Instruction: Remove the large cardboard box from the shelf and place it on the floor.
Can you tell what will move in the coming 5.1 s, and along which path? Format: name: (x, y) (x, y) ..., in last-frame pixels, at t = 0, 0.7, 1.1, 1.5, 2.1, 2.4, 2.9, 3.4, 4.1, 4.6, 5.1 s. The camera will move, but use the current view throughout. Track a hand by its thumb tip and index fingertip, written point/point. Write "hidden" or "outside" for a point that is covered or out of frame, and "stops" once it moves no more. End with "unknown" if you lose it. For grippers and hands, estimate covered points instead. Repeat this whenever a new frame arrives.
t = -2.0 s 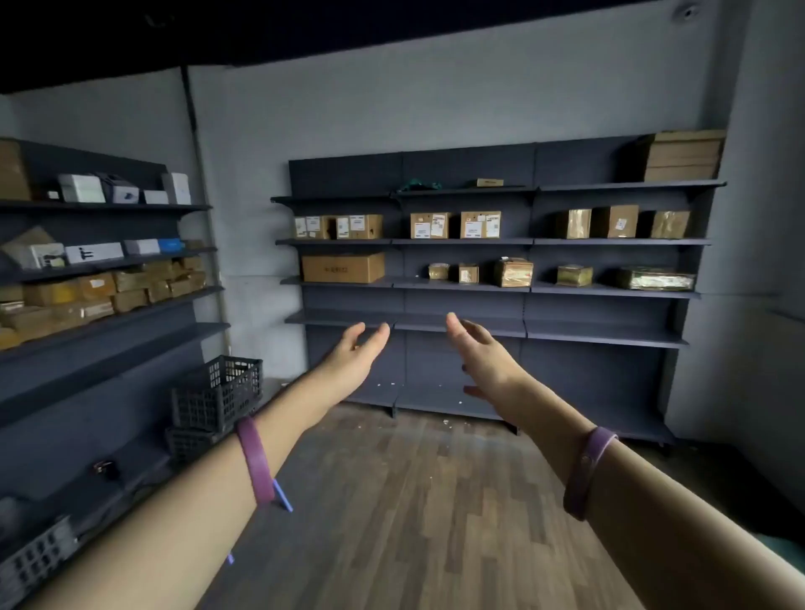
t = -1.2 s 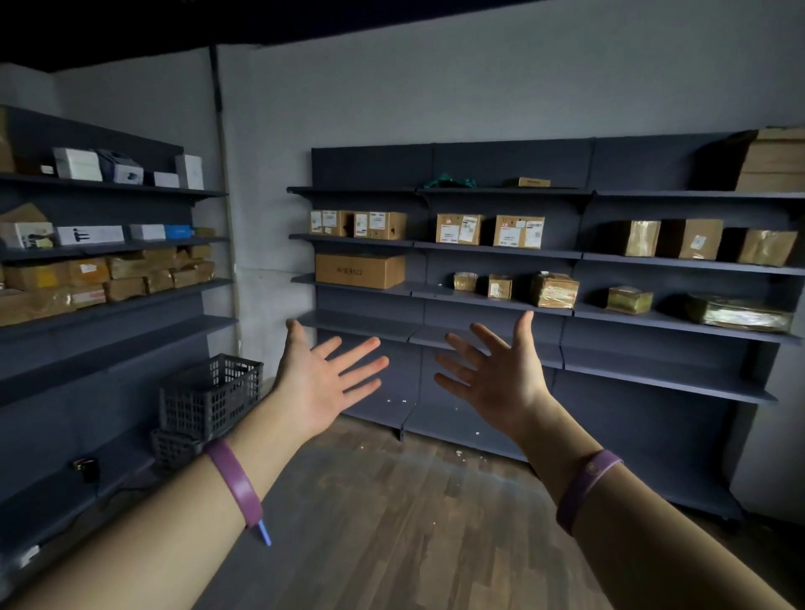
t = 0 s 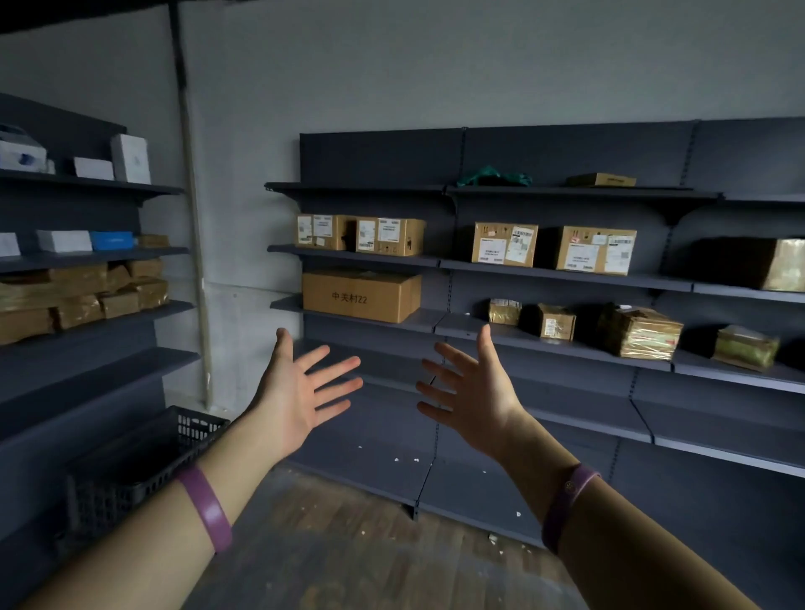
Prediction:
large cardboard box with Chinese writing: (361, 296) (361, 296) (361, 296) (361, 296) (361, 296) (361, 296) (360, 295) (358, 296) (352, 296) (349, 303) (349, 318)
left hand: (286, 329)/(328, 346) (329, 274)/(346, 290) (336, 270)/(350, 282) (310, 258)/(324, 269) (315, 254)/(326, 263) (326, 253)/(336, 261) (339, 270)/(336, 266) (328, 270)/(321, 267) (316, 276)/(307, 274) (306, 292)/(291, 285) (309, 293)/(299, 292)
right hand: (476, 325)/(429, 345) (432, 275)/(409, 289) (412, 272)/(395, 284) (372, 260)/(358, 270) (368, 254)/(356, 262) (363, 255)/(356, 263) (370, 276)/(377, 274) (386, 281)/(397, 278) (382, 284)/(395, 287) (378, 305)/(399, 301) (381, 308)/(401, 309)

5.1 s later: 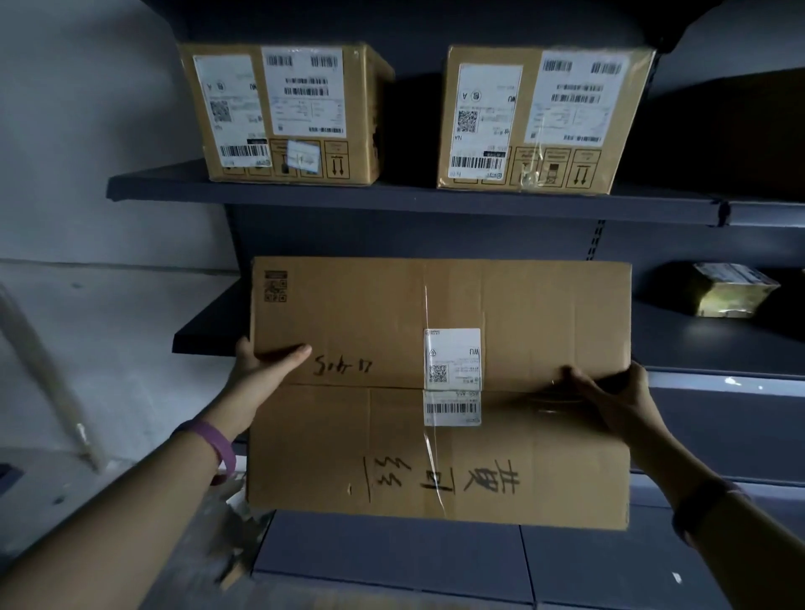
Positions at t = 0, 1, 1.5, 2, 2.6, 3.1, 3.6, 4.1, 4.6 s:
large cardboard box with Chinese writing: (439, 391) outside hidden hidden hidden hidden hidden hidden hidden
left hand: (310, 350)/(267, 337) outside/(784, 426) outside outside unknown

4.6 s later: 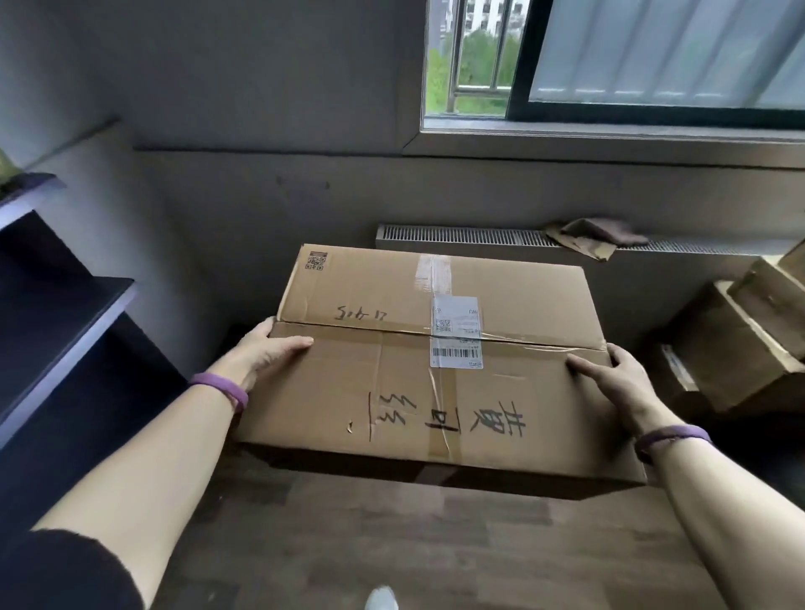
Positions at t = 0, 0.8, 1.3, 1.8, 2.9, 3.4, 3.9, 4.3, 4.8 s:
large cardboard box with Chinese writing: (440, 369) (448, 297) (434, 305) (432, 321) (431, 360) (429, 366) (428, 367) (427, 367) (428, 355)
left hand: (314, 339)/(301, 325) (364, 290)/(339, 285) (367, 304)/(347, 293) (368, 314)/(355, 305) (371, 350)/(355, 340) (372, 358)/(356, 348) (372, 359)/(356, 349) (373, 359)/(364, 349) (392, 346)/(379, 334)
right hand: (564, 359)/(578, 350) (531, 293)/(536, 281) (503, 311)/(507, 306) (491, 317)/(493, 311) (483, 354)/(485, 349) (481, 361)/(482, 358) (480, 363)/(486, 361) (479, 362)/(480, 363) (464, 349)/(477, 337)

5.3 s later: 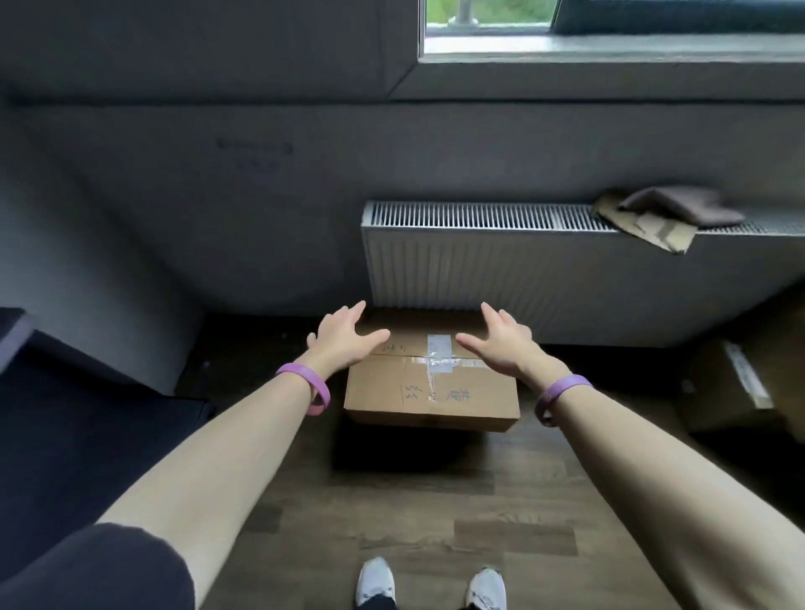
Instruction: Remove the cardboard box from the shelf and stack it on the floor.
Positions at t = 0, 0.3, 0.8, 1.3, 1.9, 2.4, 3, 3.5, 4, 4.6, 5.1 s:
left hand: (386, 329)/(361, 300) (360, 281)/(331, 241) (38, 92)/(14, 149) unknown
right hand: (457, 333)/(486, 302) (426, 275)/(454, 228) (174, 59)/(223, 111) unknown

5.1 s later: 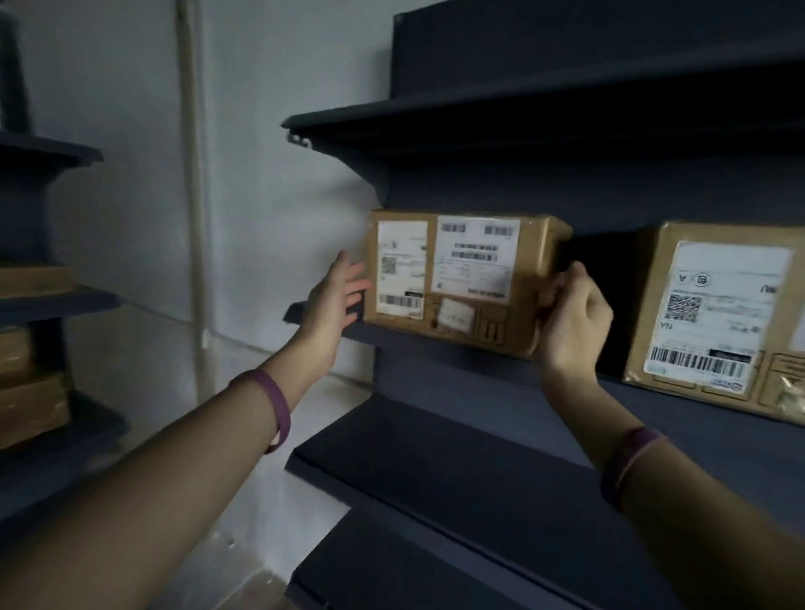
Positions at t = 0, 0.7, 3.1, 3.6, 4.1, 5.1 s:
left hand: (343, 256)/(367, 268) (357, 245)/(391, 263) unknown
right hand: (577, 269)/(547, 294) (549, 261)/(517, 277) unknown

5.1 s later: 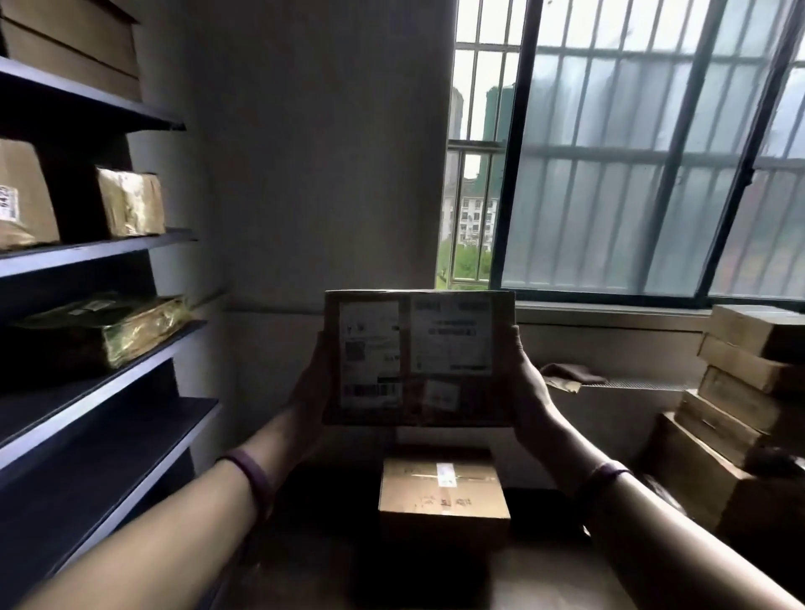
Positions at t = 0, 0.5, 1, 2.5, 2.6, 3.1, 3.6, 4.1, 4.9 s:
small cardboard box with white shipping labels: (420, 357) (420, 286) (387, 275) (418, 355) (417, 362) (418, 391) (416, 395) (408, 347) (408, 347)
left hand: (329, 329)/(377, 343) (363, 290)/(385, 303) (361, 284)/(378, 299) (396, 355)/(398, 369) (397, 361)/(399, 375) (396, 392)/(398, 398) (395, 396)/(397, 402) (392, 336)/(387, 345) (341, 300)/(331, 269)
right hand: (510, 322)/(473, 330) (464, 281)/(451, 292) (429, 281)/(424, 289) (437, 369)/(437, 371) (436, 376)/(435, 378) (438, 404)/(436, 403) (435, 404)/(437, 408) (425, 340)/(433, 346) (354, 297)/(341, 267)

